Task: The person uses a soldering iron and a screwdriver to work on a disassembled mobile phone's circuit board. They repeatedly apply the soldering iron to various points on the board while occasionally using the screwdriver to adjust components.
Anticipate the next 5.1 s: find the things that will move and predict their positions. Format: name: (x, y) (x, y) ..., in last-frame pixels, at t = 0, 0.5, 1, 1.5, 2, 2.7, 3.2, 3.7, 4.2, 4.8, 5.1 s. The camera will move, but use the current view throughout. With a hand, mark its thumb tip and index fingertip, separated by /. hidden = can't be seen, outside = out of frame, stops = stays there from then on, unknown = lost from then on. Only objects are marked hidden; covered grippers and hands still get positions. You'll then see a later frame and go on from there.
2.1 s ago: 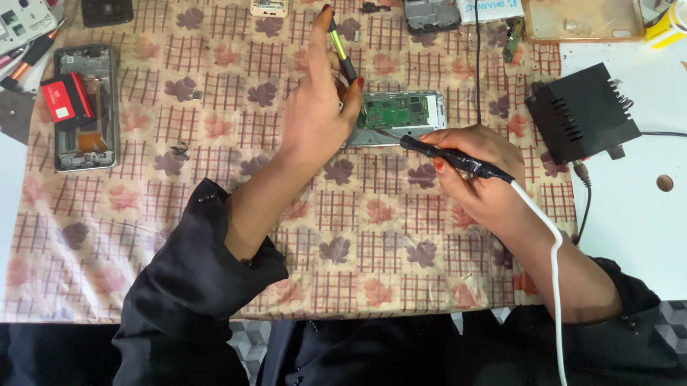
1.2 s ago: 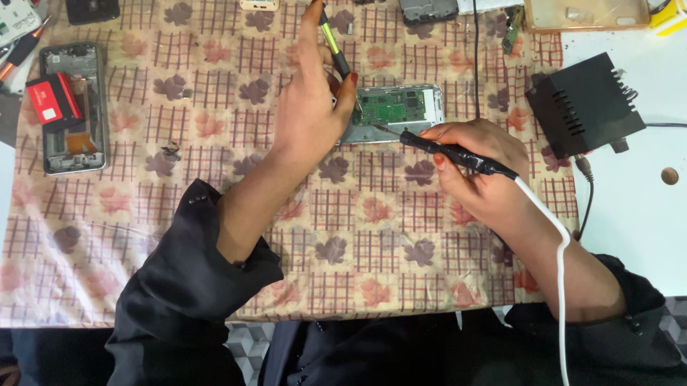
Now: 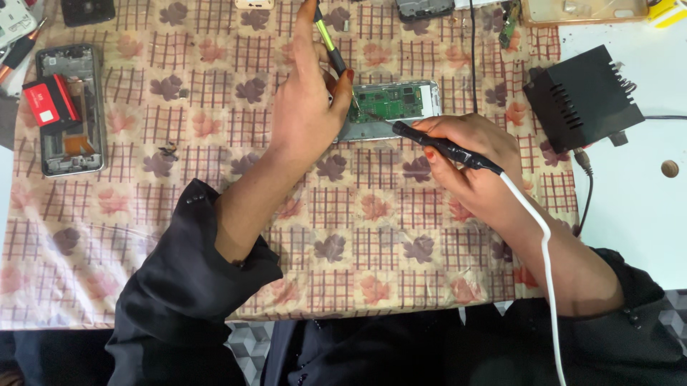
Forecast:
black soldering iron with white cord: (442, 145) (442, 144) (452, 137) (452, 139) (451, 142) (455, 138) (449, 144) (452, 146) (450, 148) stops
green and black screwdriver: (334, 53) (335, 54) (335, 54) (336, 56) (336, 56) (341, 57) stops
left hand: (346, 77)/(299, 6) (346, 79)/(300, 6) (347, 79)/(300, 7) (346, 81)/(300, 9) (345, 79)/(301, 10) (350, 79)/(304, 16) (351, 82)/(309, 11) (352, 82)/(310, 16) (352, 84)/(313, 10) stops
right hand: (422, 152)/(429, 132) (424, 150)/(433, 132) (435, 140)/(445, 124) (433, 143)/(444, 127) (433, 144)/(445, 130) (435, 140)/(447, 125) (428, 149)/(442, 132) (428, 150)/(439, 134) (430, 152)/(444, 137) stops

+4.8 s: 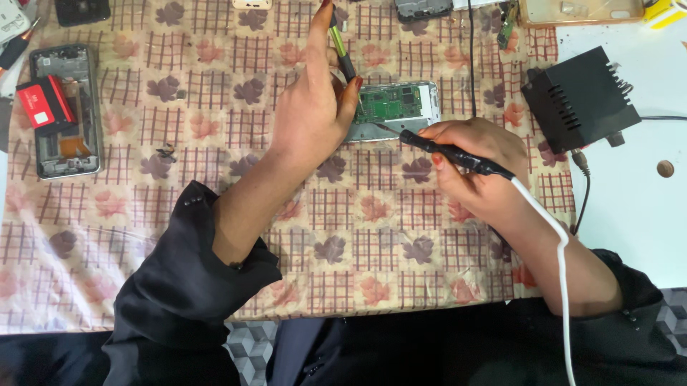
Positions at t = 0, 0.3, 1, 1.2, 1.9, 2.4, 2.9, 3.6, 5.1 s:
black soldering iron with white cord: (450, 152) (452, 152) (456, 149) (455, 150) (454, 152) (457, 155) (459, 151) (463, 151) (462, 137)
left hand: (352, 84)/(315, 12) (352, 84)/(315, 10) (350, 84)/(313, 14) (349, 86)/(312, 15) (351, 82)/(312, 13) (353, 81)/(315, 9) (354, 82)/(320, 10) (357, 84)/(322, 11) (363, 88)/(332, 15)
right hand: (432, 155)/(442, 141) (433, 156)/(444, 142) (435, 149)/(447, 134) (433, 153)/(446, 136) (432, 155)/(445, 142) (434, 155)/(448, 140) (438, 152)/(450, 135) (441, 152)/(454, 140) (447, 143)/(451, 124)

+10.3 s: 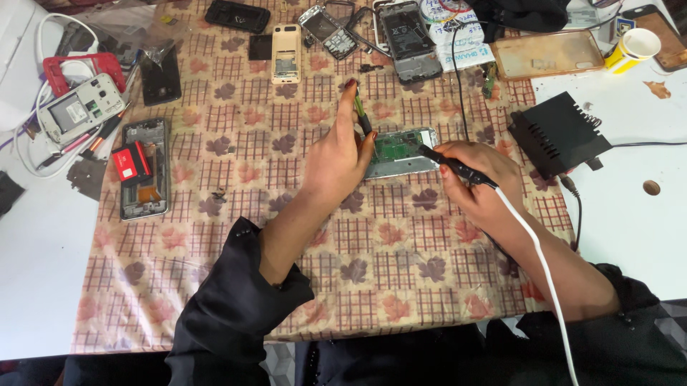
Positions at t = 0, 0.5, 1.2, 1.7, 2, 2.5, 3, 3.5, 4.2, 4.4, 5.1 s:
black soldering iron with white cord: (452, 164) (449, 166) (450, 168) (451, 169) (452, 169) (451, 168) (450, 169) (449, 170) (449, 173) (449, 172) (469, 148)
right hand: (440, 167)/(451, 154) (439, 168)/(445, 152) (440, 172)/(447, 158) (440, 171)/(449, 157) (440, 170)/(449, 156) (439, 170)/(446, 156) (440, 172)/(447, 160) (440, 172)/(445, 157) (437, 172)/(447, 158) (439, 173)/(446, 157) (458, 151)/(456, 147)

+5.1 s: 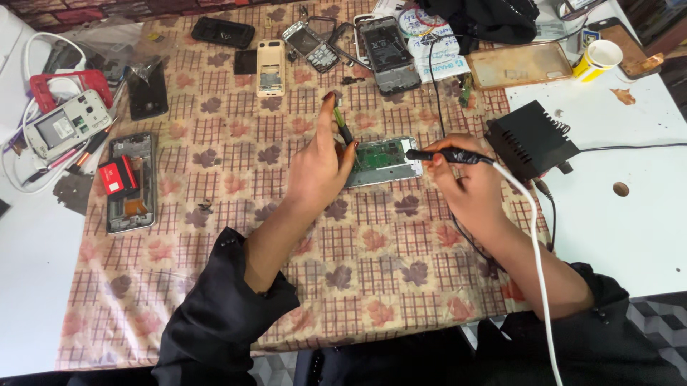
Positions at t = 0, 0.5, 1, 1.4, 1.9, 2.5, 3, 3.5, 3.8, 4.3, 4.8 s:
black soldering iron with white cord: (444, 155) (453, 147) (446, 152) (437, 164) (431, 175) (436, 170) (439, 165) (458, 147) (452, 152) (447, 155) (439, 165)
right hand: (434, 159)/(433, 154) (447, 151)/(450, 142) (444, 154)/(443, 145) (428, 170)/(426, 162) (421, 178)/(427, 166) (424, 172)/(422, 157) (427, 170)/(431, 156) (457, 148)/(459, 138) (447, 155)/(449, 144) (442, 158)/(438, 152) (432, 174)/(435, 158)

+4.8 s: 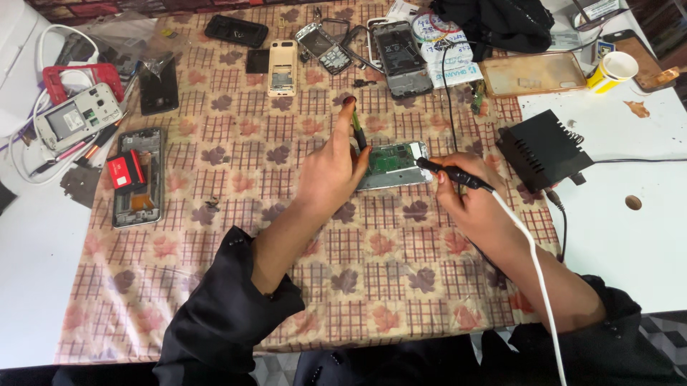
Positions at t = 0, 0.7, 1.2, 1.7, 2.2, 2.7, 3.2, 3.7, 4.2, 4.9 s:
black soldering iron with white cord: (450, 172) (463, 159) (459, 164) (458, 166) (455, 171) (456, 169) (464, 160) (460, 163) (453, 173) (451, 177)
left hand: (365, 150)/(343, 102) (365, 150)/(346, 101) (366, 150)/(349, 104) (369, 154)/(351, 107) (371, 153)/(353, 105) (370, 153)/(354, 106) (371, 154)/(356, 108) stops
right hand: (442, 180)/(446, 165) (460, 163)/(465, 150) (450, 165)/(445, 161) (450, 167)/(450, 160) (444, 174)/(444, 163) (444, 171)/(449, 160) (461, 161)/(468, 152) (456, 163)/(462, 154) (442, 177)/(444, 162) (441, 180)/(443, 164)

